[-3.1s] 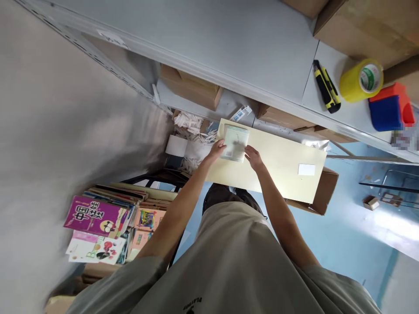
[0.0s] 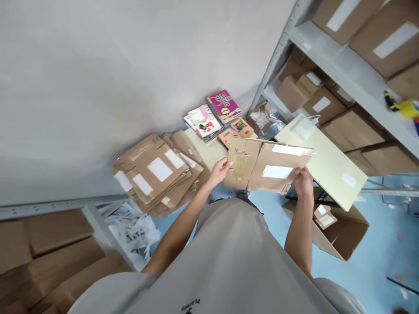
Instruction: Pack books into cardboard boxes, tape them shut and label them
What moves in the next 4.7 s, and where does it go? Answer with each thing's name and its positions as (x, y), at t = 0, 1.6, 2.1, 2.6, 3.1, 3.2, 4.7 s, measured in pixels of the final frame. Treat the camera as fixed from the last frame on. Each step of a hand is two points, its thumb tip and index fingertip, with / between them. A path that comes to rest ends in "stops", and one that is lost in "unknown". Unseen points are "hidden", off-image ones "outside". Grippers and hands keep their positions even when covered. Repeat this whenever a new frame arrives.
small brown cardboard box with white labels: (268, 166) (327, 150) (335, 155) (328, 154) stops
left hand: (236, 162)/(231, 165) (327, 123)/(316, 128) (335, 128)/(325, 134) (338, 132)/(325, 136) (345, 139)/(329, 140) (343, 140)/(327, 140) (332, 141)/(333, 139)
right hand: (297, 169)/(298, 166) (351, 159)/(348, 164) (353, 154)/(345, 157) (364, 154)/(347, 154) (367, 158)/(353, 163) (366, 159)/(353, 164) (360, 161)/(361, 157)

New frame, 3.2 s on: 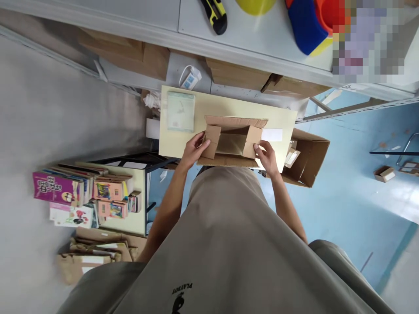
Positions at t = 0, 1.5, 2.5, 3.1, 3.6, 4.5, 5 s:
small brown cardboard box with white labels: (232, 141) (228, 142) (227, 143) (224, 138) stops
blue and orange tape dispenser: (315, 21) (315, 21) (315, 21) (315, 21) (305, 16) (238, 114) (219, 135)
left hand: (210, 141)/(208, 132) (203, 144)/(205, 138) (206, 138)/(206, 137) (199, 119)/(202, 120) (262, 40)/(268, 46) (215, 142)/(216, 138) (176, 142)/(182, 133)
right hand: (255, 145)/(255, 143) (251, 149)/(255, 135) (249, 144)/(248, 140) (260, 134)/(258, 127) (303, 14)/outside (215, 136)/(222, 123) (191, 152)/(207, 144)

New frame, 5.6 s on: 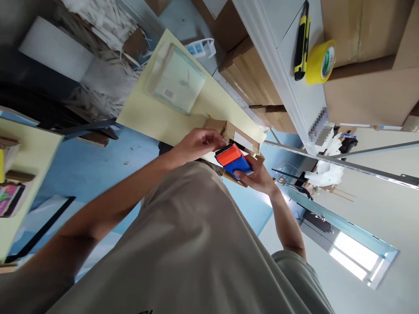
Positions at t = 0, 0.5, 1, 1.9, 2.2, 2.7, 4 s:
small brown cardboard box with white labels: (230, 137) (230, 137) (230, 137) (221, 136) (224, 137) (225, 138) (240, 151)
blue and orange tape dispenser: (234, 160) (255, 166) (238, 147) (237, 146) (238, 147) (236, 150) (247, 154)
left hand: (227, 142)/(219, 144) (218, 135)/(210, 140) (214, 130)/(210, 135) (216, 134)/(212, 132) (219, 140)/(218, 129) (229, 154)/(233, 141) (226, 140)/(221, 144)
right hand: (231, 171)/(238, 167) (249, 169)/(263, 175) (233, 146)/(249, 156) (231, 145)/(248, 155) (232, 145)/(249, 155) (231, 149)/(249, 159) (241, 154)/(248, 157)

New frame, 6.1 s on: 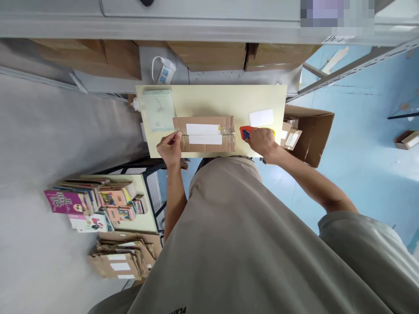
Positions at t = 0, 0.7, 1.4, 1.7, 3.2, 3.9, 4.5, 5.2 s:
pale green book in plastic wrap: (159, 110) (159, 110) (159, 110) (159, 110) (159, 110) (159, 110) (159, 110) (129, 110)
small brown cardboard box with white labels: (204, 134) (195, 142) (197, 135) (202, 135) (200, 114) (203, 118) (209, 118) (209, 118)
blue and orange tape dispenser: (252, 134) outside outside stops
left hand: (179, 132)/(180, 134) (256, 26)/outside (175, 129)/(172, 126) (192, 136)/(184, 142) (158, 111)/(179, 117) (171, 118)/(177, 126) (159, 119)/(155, 115) unknown
right hand: (245, 137)/(248, 139) outside (228, 124)/(240, 103) (221, 134)/(236, 123) (244, 116)/(238, 118) (236, 120)/(240, 124) (150, 129)/(162, 121) (132, 123)/(137, 118)

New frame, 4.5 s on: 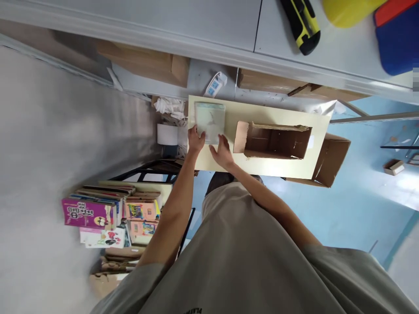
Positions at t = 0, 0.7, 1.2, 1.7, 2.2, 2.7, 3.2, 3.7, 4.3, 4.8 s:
pale green book in plastic wrap: (209, 122) (194, 123) (258, 141) (293, 136) (291, 146) (282, 147) (283, 151) (283, 151) hidden hidden
right hand: (208, 143)/(215, 135) (191, 135)/(196, 131) (264, 162)/(256, 148) (293, 146)/(297, 131) (295, 147)/(297, 135) (305, 144)/(308, 133) (285, 146)/(282, 137) (284, 138)/(300, 112) (290, 142)/(286, 137) (291, 146)/(285, 142)

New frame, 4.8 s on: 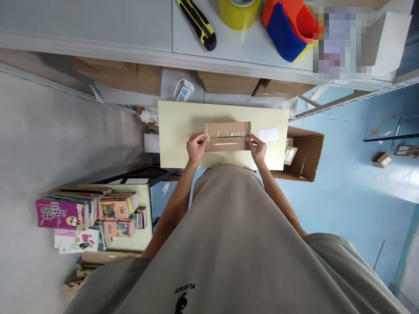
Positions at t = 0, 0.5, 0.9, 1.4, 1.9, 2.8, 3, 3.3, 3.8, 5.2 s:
small brown cardboard box with white labels: (227, 136) (225, 133) (225, 133) (225, 133) (225, 133) (225, 133) (225, 133) (225, 133) (214, 135) (231, 135)
blue and orange tape dispenser: (290, 27) (290, 27) (288, 18) (234, 129) (218, 150) (209, 148) (214, 141) (196, 134) (199, 134) (240, 135)
left hand: (208, 135)/(208, 133) (215, 103)/(215, 88) (261, 69)/(265, 41) (230, 145)/(225, 143) (196, 138)/(206, 143) (197, 136)/(201, 141) (196, 133)/(198, 138) (199, 128)/(205, 137) (196, 130)/(204, 136) (215, 141)/(213, 132)
right hand: (248, 137)/(246, 134) (272, 98)/(270, 87) (276, 39)/(284, 30) (228, 140)/(233, 136) (214, 160)/(224, 152) (199, 153)/(225, 152) (200, 145)/(227, 143) (184, 138)/(209, 136) (188, 137)/(210, 135) (233, 137)/(246, 135)

